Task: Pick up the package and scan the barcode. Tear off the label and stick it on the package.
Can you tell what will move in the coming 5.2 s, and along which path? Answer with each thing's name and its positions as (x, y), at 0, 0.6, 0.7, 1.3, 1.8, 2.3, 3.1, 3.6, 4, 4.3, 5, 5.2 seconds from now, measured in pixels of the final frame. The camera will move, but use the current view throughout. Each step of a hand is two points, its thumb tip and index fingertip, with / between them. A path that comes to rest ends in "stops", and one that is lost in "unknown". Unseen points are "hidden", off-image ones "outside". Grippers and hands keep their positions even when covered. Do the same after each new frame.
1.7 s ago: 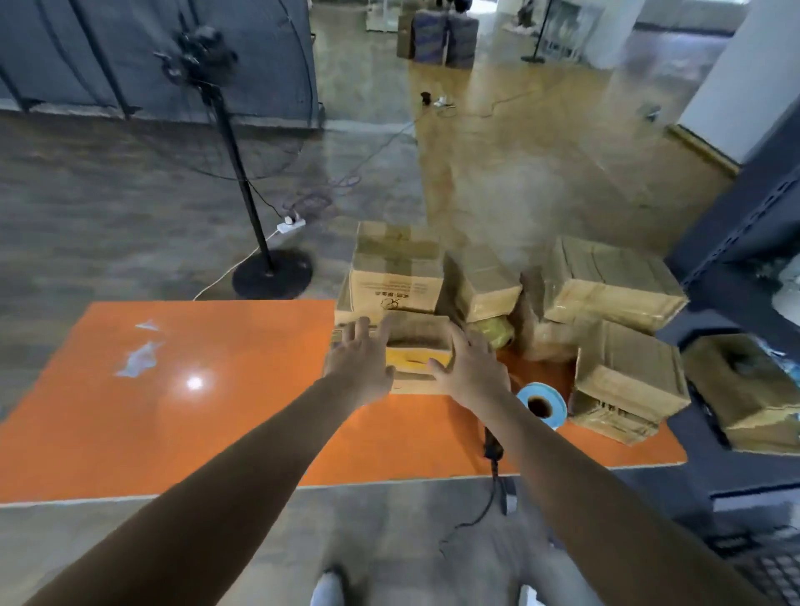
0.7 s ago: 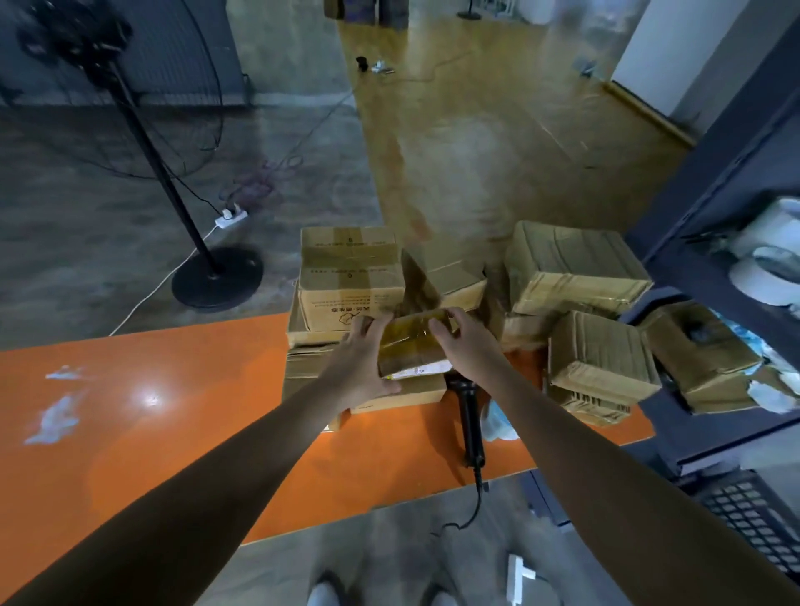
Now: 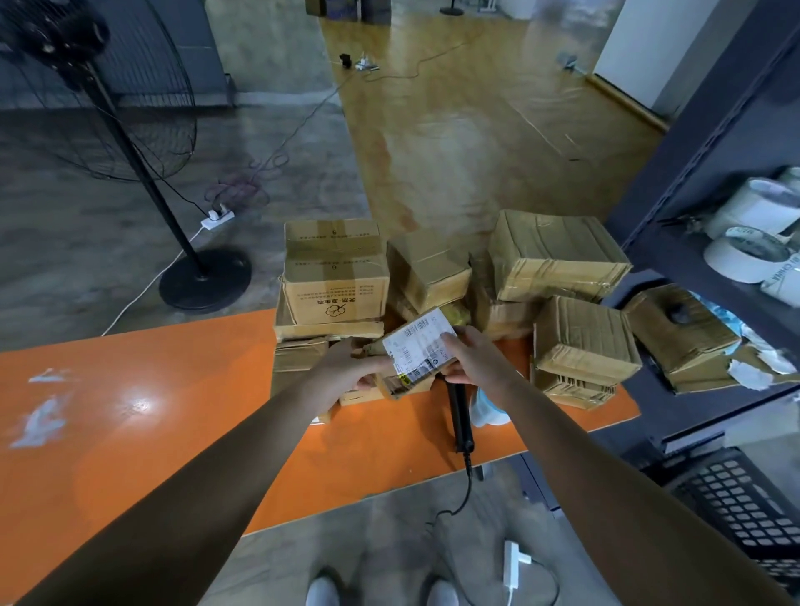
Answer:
small yellow-taped package: (412, 355) (411, 363) (409, 365) (397, 368) (399, 350) (407, 358) (424, 423) (404, 424) (431, 436) stops
black barcode scanner: (460, 412) (460, 412) (460, 412) (462, 385) (462, 345) (470, 360) (487, 391) (456, 401) (456, 405) (467, 417) stops
blue label roll: (489, 409) (489, 409) (489, 409) (489, 409) (489, 409) (489, 409) (489, 409) (489, 409) (489, 409) (510, 399) (530, 389) (534, 380)
left hand: (394, 363)/(388, 348) (391, 350)/(381, 345) (388, 352)/(377, 346) (372, 356)/(364, 351) (383, 332)/(378, 335) (383, 340)/(378, 337) (387, 400)/(383, 401) (370, 412)/(355, 401) (396, 399)/(369, 370) (441, 394)/(422, 365) (473, 376)/(471, 379) (481, 360)/(474, 360)
right hand: (440, 336)/(442, 332) (465, 362)/(466, 368) (462, 372)/(466, 375) (447, 385)/(462, 388) (450, 346)/(454, 360) (455, 355)/(459, 368) (464, 384)/(466, 392) (449, 405)/(453, 409) (462, 395)/(464, 384) (478, 403)/(492, 385) (509, 383)/(515, 365) (512, 375)/(516, 356)

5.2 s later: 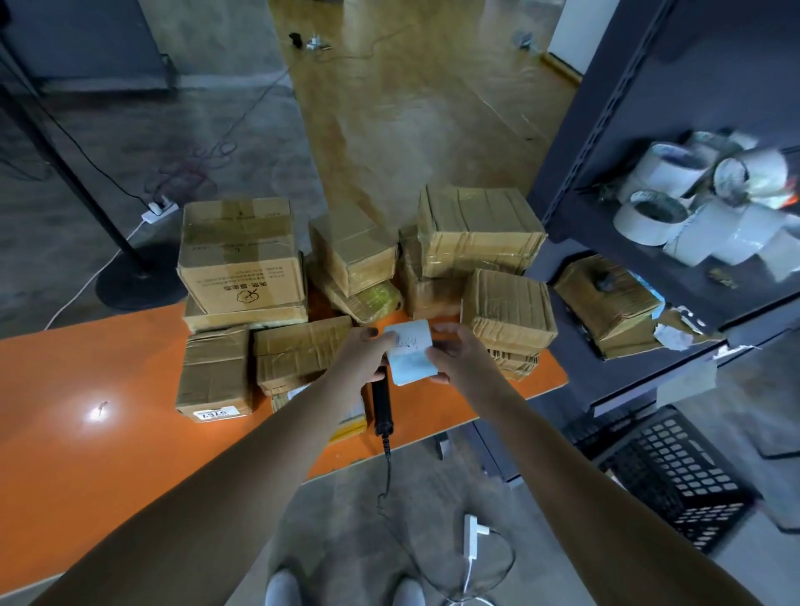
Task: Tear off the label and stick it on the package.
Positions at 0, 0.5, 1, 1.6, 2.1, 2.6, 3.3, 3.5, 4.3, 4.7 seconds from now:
blue label roll: (411, 351) (386, 340) (366, 328) (371, 329) (369, 337) (356, 337) (373, 343) (391, 345) (427, 362) (419, 371)
small white sticker label: (410, 339) (386, 333) (369, 325) (373, 326) (369, 334) (366, 328) (362, 323) (371, 317) (374, 339) (363, 348)
left hand: (395, 338)/(391, 339) (372, 318)/(365, 317) (355, 310)/(344, 301) (357, 304)/(346, 290) (356, 313)/(343, 298) (339, 317)/(332, 299) (352, 322)/(352, 299) (353, 307)/(361, 307) (353, 341)/(359, 346) (340, 354)/(345, 357)
right hand: (426, 351)/(430, 331) (403, 333)/(403, 306) (383, 318)/(386, 299) (391, 307)/(392, 307) (386, 317)/(385, 306) (400, 314)/(395, 319) (382, 326)/(378, 326) (394, 321)/(389, 322) (427, 353)/(434, 321) (412, 383)/(420, 367)

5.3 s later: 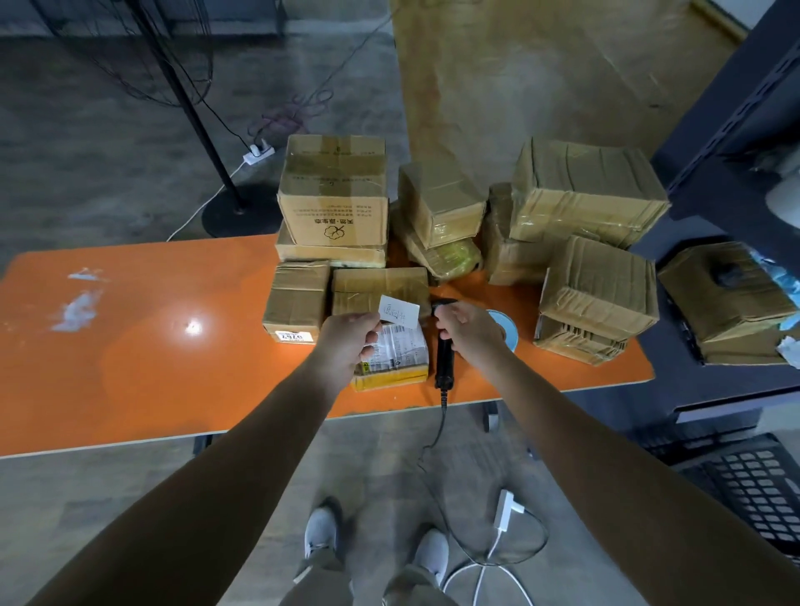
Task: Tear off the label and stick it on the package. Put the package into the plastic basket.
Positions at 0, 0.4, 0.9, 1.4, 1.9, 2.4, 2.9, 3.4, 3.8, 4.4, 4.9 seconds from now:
small yellow-taped package: (391, 359) (391, 359) (391, 359) (391, 359) (391, 359) (386, 349) (399, 324) (545, 492) outside outside outside
small white sticker label: (399, 311) (397, 332) (403, 351) (401, 349) (402, 351) (398, 342) (421, 322) (588, 527) outside outside outside
left hand: (376, 320)/(385, 322) (377, 330)/(378, 335) (381, 359)/(385, 358) (376, 361)/(382, 353) (377, 375)/(385, 348) (371, 359)/(355, 335) (389, 357)/(353, 296) (515, 546)/(513, 421) outside outside outside
right hand: (439, 306)/(435, 316) (413, 325)/(413, 321) (427, 338)/(429, 332) (420, 340)/(429, 338) (409, 340)/(430, 339) (417, 318)/(422, 337) (414, 343)/(444, 312) (538, 556)/(647, 486) outside outside outside

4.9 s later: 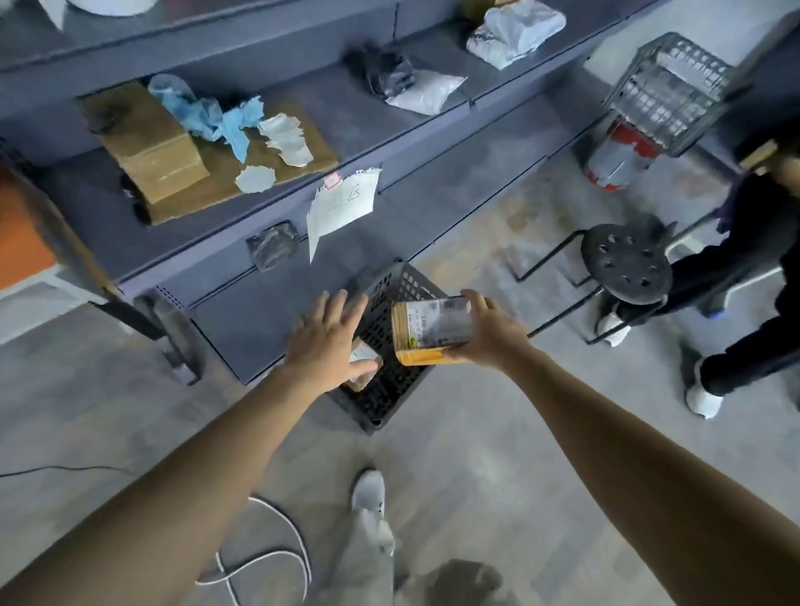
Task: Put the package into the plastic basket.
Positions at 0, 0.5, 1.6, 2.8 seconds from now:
small yellow-taped package: (432, 330) (417, 308) (369, 330) (455, 309)
small white sticker label: (448, 325) (422, 303) (372, 325) hidden
left hand: (377, 362)/(360, 292) (395, 341)/(367, 305) (359, 364)/(339, 337) (380, 354)/(296, 303)
right hand: (444, 356)/(461, 293) (428, 321)/(424, 279) (379, 335)/(371, 305) (385, 306)/(355, 252)

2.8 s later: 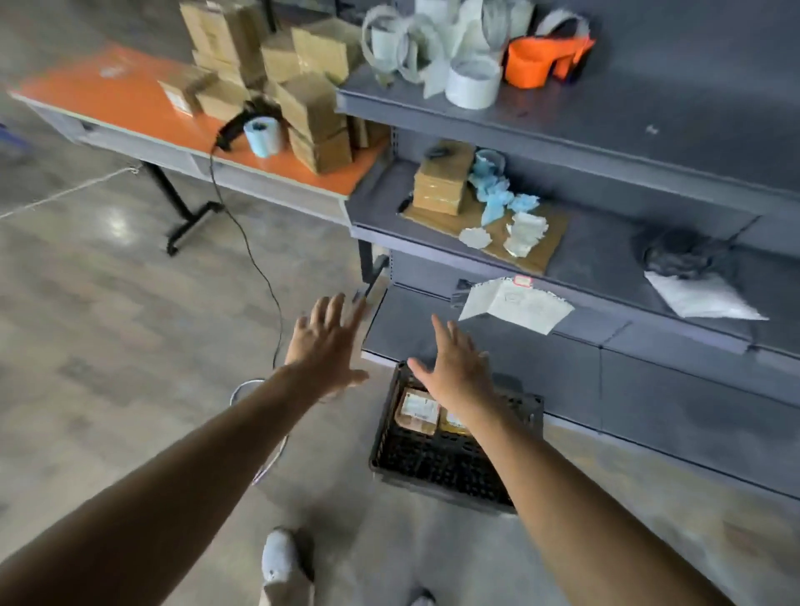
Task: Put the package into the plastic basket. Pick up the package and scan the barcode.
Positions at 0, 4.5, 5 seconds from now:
small cardboard box with 247 label: (186, 90) (206, 85) (210, 102)
right hand: (409, 355)/(437, 309) (185, 67)/(216, 80) (238, 110)/(245, 121)

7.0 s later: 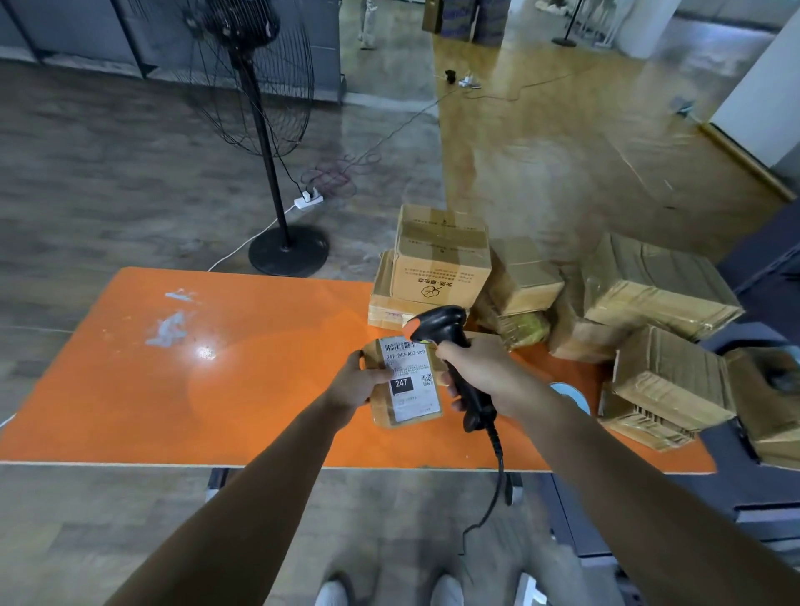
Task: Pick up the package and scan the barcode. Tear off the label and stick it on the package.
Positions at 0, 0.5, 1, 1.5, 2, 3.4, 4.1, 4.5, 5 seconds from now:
black barcode scanner: (455, 356) (467, 378) (530, 392) (532, 398) (549, 382) stops
small cardboard box with 247 label: (405, 380) (389, 392) (377, 392) stops
left hand: (392, 374)/(382, 358) (369, 386)/(357, 369) (442, 375)/(427, 334) (495, 396)/(489, 348) (513, 405)/(514, 358) (547, 414)/(549, 414) (567, 403)/(564, 398) (562, 413)/(567, 413) (563, 376)/(554, 378)
right hand: (438, 357)/(438, 367) (450, 377)/(450, 383) (510, 390)/(510, 393) (507, 388)/(518, 401) (553, 392)/(549, 389) (587, 405)/(591, 393) (582, 405)/(586, 395) (575, 406)/(588, 397) (585, 378)/(598, 371)

